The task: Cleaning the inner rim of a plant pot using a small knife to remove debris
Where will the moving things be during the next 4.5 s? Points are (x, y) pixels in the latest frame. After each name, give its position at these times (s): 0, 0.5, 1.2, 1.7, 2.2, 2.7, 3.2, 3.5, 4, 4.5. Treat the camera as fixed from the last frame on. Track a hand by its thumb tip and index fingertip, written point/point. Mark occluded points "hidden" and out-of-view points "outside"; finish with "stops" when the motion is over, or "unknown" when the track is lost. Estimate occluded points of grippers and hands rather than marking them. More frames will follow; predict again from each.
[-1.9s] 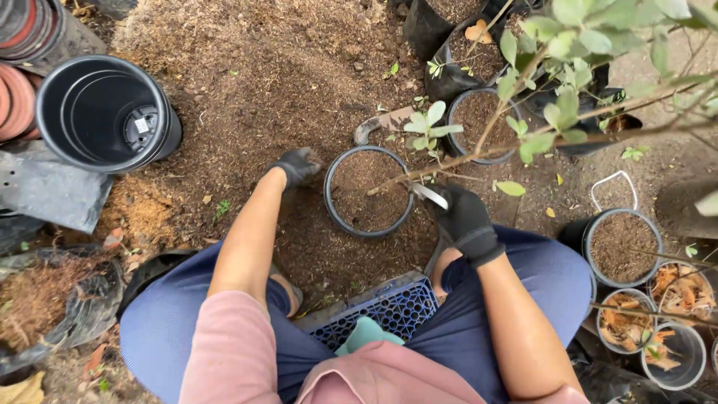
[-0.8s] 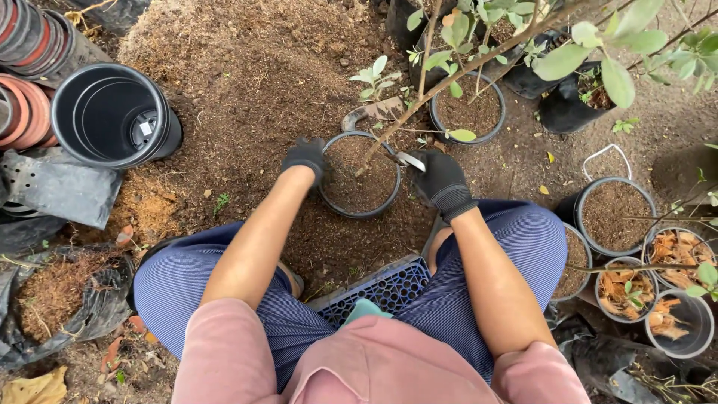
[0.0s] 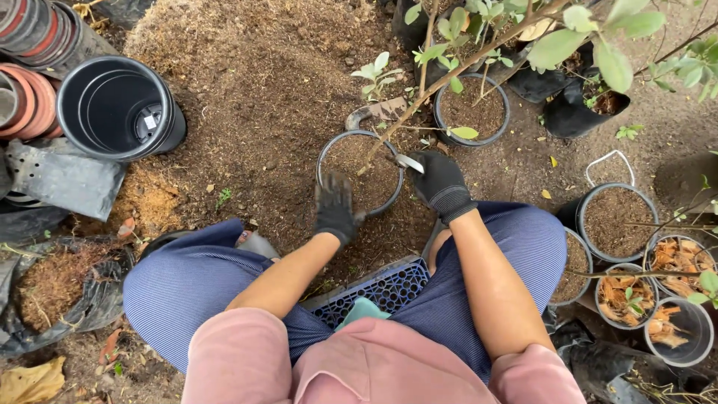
small silver-handled cutting tool: (408, 163) (415, 164) (399, 190) (402, 194) (375, 204) (375, 184) (366, 195) (375, 183) (381, 199) (422, 173)
left hand: (368, 211)/(348, 178) (333, 164)/(326, 147) (348, 181)/(339, 157) (343, 210)/(338, 206) (322, 168)/(321, 162) (322, 171)/(307, 166) (306, 155)/(289, 140) (348, 179)/(330, 152) (342, 179)/(336, 154) (376, 225)/(384, 196)
right hand: (409, 169)/(408, 161) (416, 168)/(415, 160) (398, 195)/(397, 186) (401, 197)/(401, 193) (376, 207)/(375, 203) (374, 191)/(373, 185) (365, 200)/(364, 192) (376, 190)/(374, 182) (385, 201)/(384, 202) (425, 175)/(424, 171)

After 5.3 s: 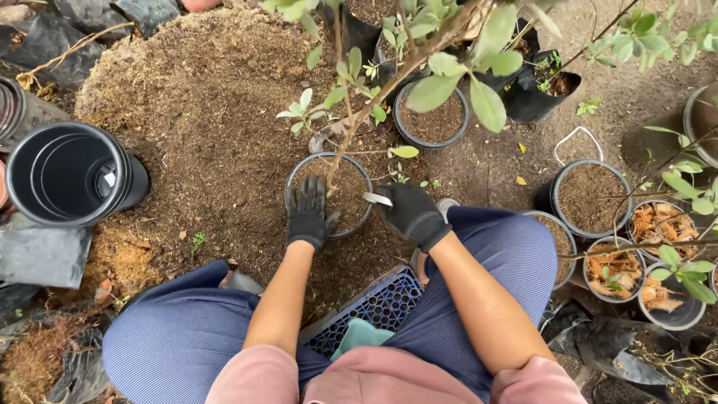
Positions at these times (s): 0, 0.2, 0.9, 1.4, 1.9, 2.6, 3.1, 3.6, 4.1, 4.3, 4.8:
small silver-handled cutting tool: (377, 199) (380, 196) (368, 194) (393, 189) (392, 185) (381, 190) (378, 197) (377, 192) (382, 172) (402, 159) (396, 156)
left hand: (342, 209)/(321, 179) (342, 200)/(327, 168) (356, 230)/(334, 201) (379, 201)/(361, 173) (386, 214)/(372, 183) (349, 235)/(337, 205) (372, 217)/(367, 204) (382, 213)/(378, 204) (393, 224)/(386, 188) (380, 224)/(369, 194) (370, 233)/(360, 199)
right hand: (380, 200)/(379, 198) (382, 198)/(379, 187) (373, 197)/(370, 197) (398, 196)/(395, 179) (399, 190)/(393, 172) (381, 194)/(381, 190) (380, 204)/(381, 189) (381, 185)/(387, 174) (388, 179)/(393, 177) (411, 158)/(420, 167) (416, 160)/(431, 172)

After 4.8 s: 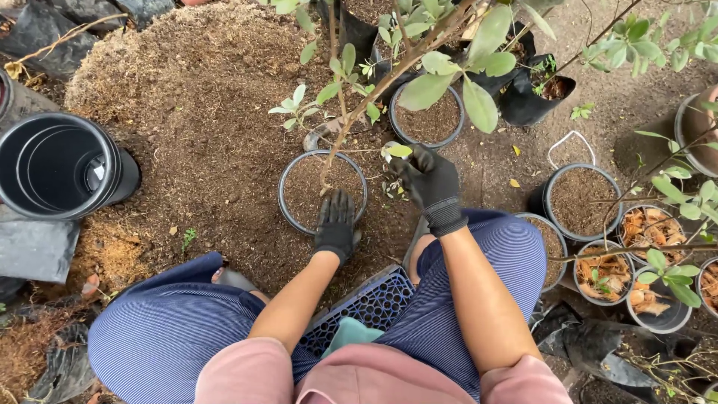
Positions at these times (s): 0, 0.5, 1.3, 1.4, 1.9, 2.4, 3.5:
left hand: (362, 232)/(353, 197) (379, 203)/(359, 167) (361, 209)/(356, 203) (363, 195)/(357, 190) (366, 185)/(358, 179) (372, 251)/(378, 228) (355, 239)/(351, 210)
right hand: (409, 159)/(423, 171) (399, 165)/(415, 175) (399, 161)/(411, 172) (403, 161)/(413, 172) (396, 161)/(416, 176) (397, 163)/(406, 171) (394, 167)/(403, 177)

